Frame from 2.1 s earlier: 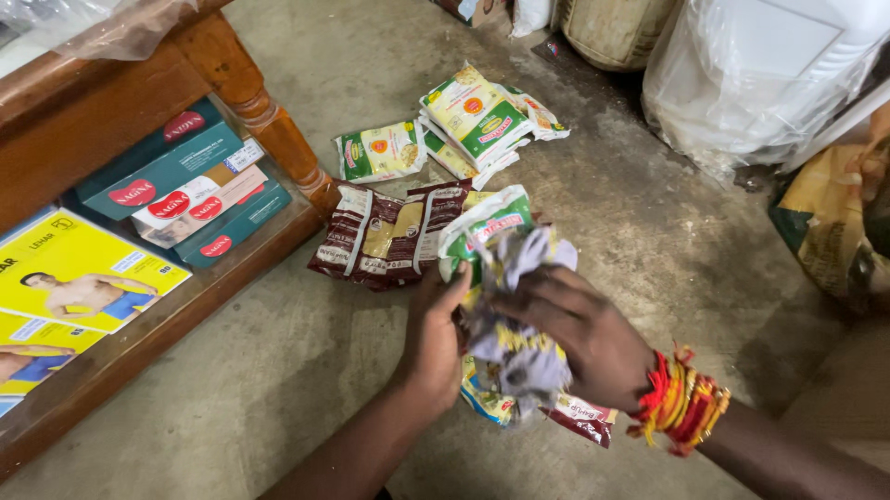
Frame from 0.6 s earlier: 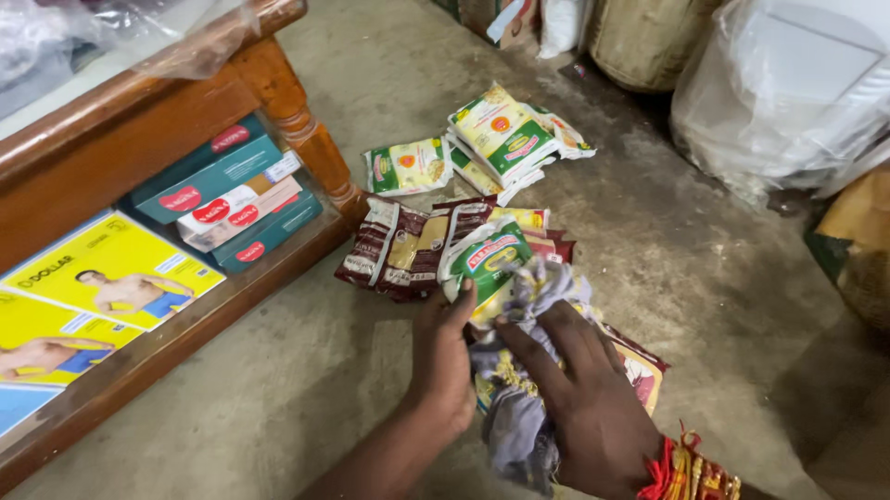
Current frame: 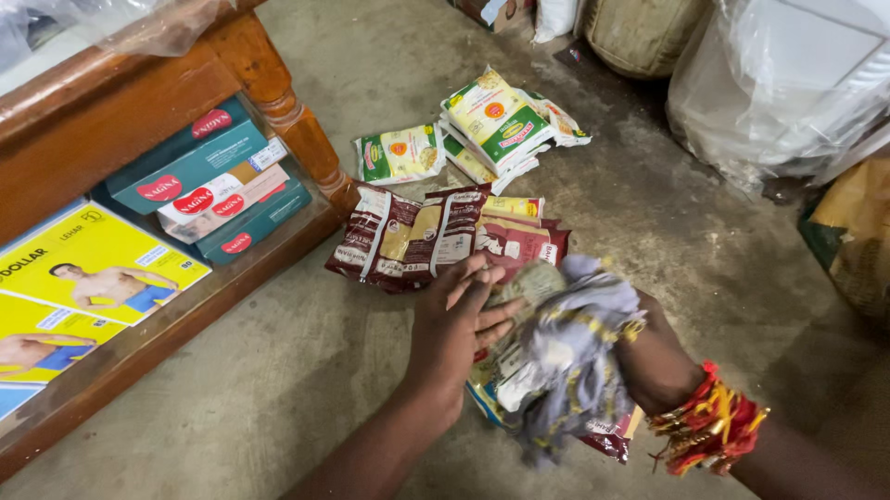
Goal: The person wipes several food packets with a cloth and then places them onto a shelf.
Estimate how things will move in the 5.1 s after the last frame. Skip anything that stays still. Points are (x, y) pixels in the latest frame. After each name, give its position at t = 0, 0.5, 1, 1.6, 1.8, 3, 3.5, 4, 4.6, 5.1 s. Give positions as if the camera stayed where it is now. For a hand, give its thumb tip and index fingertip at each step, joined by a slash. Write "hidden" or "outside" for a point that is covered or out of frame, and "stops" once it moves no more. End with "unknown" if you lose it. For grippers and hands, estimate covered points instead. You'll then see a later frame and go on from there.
grey cloth with yellow trim: (574, 350) (590, 344) (595, 367) (644, 325) (667, 242) (567, 335) (572, 356) (565, 344) stops
green and yellow sago packet: (521, 326) (522, 314) (530, 295) (505, 305) (510, 307) (481, 316) (491, 313) (494, 313) (491, 317) (501, 320)
left hand: (484, 272)/(485, 261) (494, 281)/(533, 286) (518, 304)/(513, 261) (487, 288)/(494, 273) (499, 294)/(502, 280) (438, 290)/(472, 270) (441, 290)/(480, 268) (452, 303)/(487, 268) (462, 302)/(504, 281) (459, 294)/(500, 271)
right hand: (580, 311)/(563, 282) (626, 303)/(588, 277) (601, 333)/(586, 314) (699, 249)/(671, 252) (606, 282)/(619, 214) (556, 448)/(549, 392) (563, 448)/(536, 388) (541, 461)/(519, 388) (545, 455)/(491, 401) (549, 454)/(510, 399)

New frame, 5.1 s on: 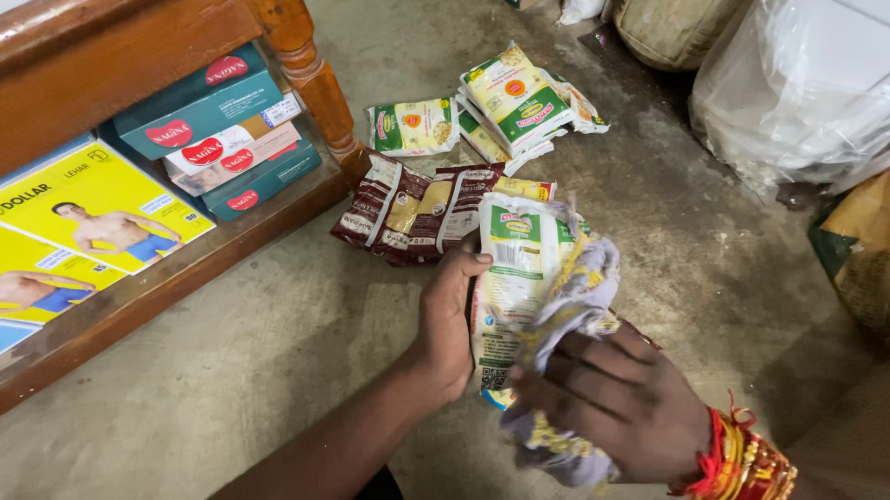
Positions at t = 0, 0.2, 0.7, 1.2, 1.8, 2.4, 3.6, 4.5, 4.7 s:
grey cloth with yellow trim: (567, 326) (579, 339) (569, 363) (583, 414) (583, 414) hidden hidden hidden hidden
green and yellow sago packet: (517, 289) (514, 298) (511, 289) (592, 217) hidden hidden hidden hidden hidden
left hand: (478, 259)/(519, 240) (490, 264)/(530, 251) (484, 262)/(497, 236) (563, 228)/(546, 177) unknown
right hand: (555, 425)/(523, 367) (561, 378)/(567, 270) (571, 403)/(563, 298) (697, 317)/(652, 229) unknown

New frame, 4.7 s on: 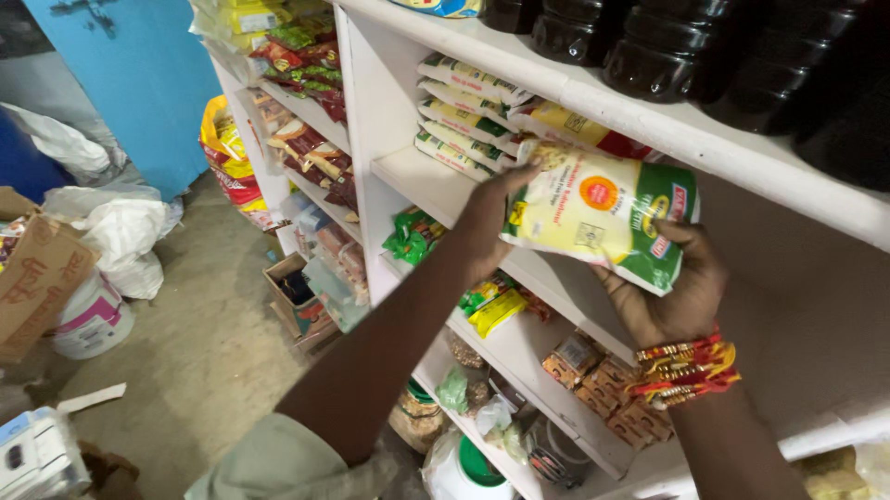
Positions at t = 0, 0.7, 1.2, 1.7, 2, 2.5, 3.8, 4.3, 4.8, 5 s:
green and yellow sago packet: (601, 212) hidden hidden (599, 128) (599, 128) hidden hidden hidden hidden hidden
green and yellow sago packet: outside outside outside outside outside outside (336, 492) outside outside outside
left hand: (537, 166)/(556, 176) (548, 55)/(560, 55) (587, 80)/(570, 68) (535, 157)/(527, 133) (450, 332)/(447, 316) outside outside outside outside outside
right hand: (667, 219)/(630, 185) (736, 107)/(713, 103) (715, 78)/(698, 83) (694, 116)/(711, 120) (559, 332)/(566, 334) outside outside outside outside outside

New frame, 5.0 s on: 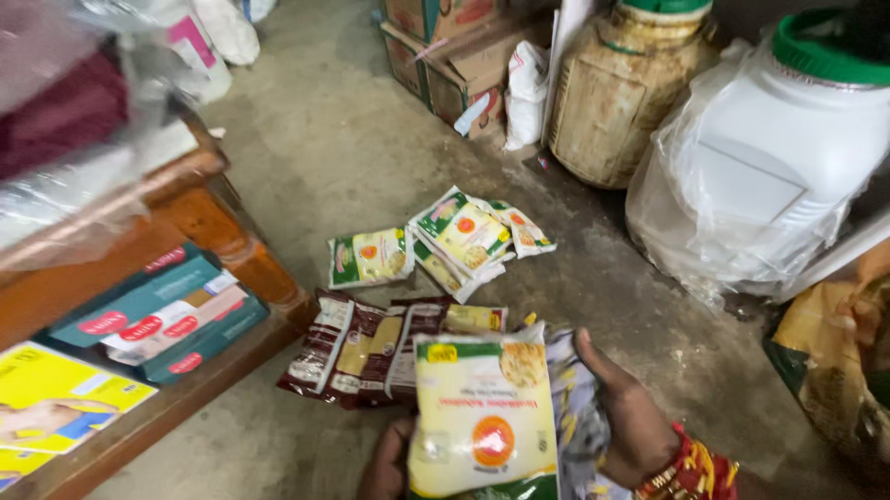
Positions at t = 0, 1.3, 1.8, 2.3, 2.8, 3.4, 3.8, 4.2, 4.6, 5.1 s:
grey cloth with yellow trim: (577, 410) (655, 369) (475, 409) (467, 466) (567, 388) (545, 417) outside (566, 421) (509, 408) (527, 377)
green and yellow sago packet: (484, 424) (462, 477) outside (436, 470) (491, 495) (495, 499) (469, 472) (492, 493) (494, 490) (496, 427)
left hand: (465, 459)/(448, 405) (408, 435)/(452, 407) (350, 445)/(453, 443) (340, 444)/(457, 433) (391, 459)/(384, 405) (355, 443)/(439, 428) (353, 446)/(441, 433) (347, 446)/(442, 435) (373, 433)/(455, 428) (413, 357)/(482, 365)
right hand: (584, 338)/(523, 349) (740, 367)/(692, 321) outside/(454, 431) outside (591, 409)/(582, 360) (584, 468)/(557, 434) outside (617, 475)/(581, 438) (548, 469)/(499, 436) (559, 437)/(511, 398)

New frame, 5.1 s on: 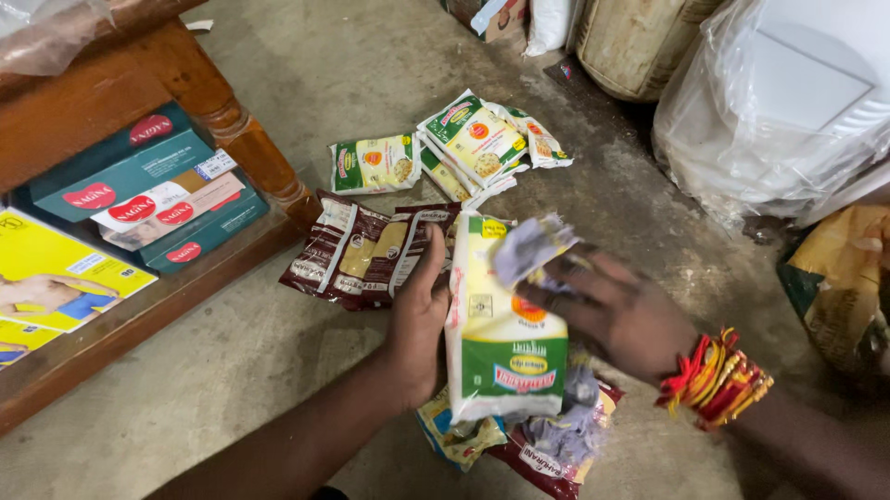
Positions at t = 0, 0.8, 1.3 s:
grey cloth with yellow trim: (545, 271) (565, 353) (548, 398)
green and yellow sago packet: (508, 322) (511, 307) (519, 289)
left hand: (431, 240)/(500, 256) (440, 236)/(502, 243) (454, 241)/(501, 253)
right hand: (571, 332)/(528, 288) (575, 295)/(562, 248) (540, 338)/(527, 288)

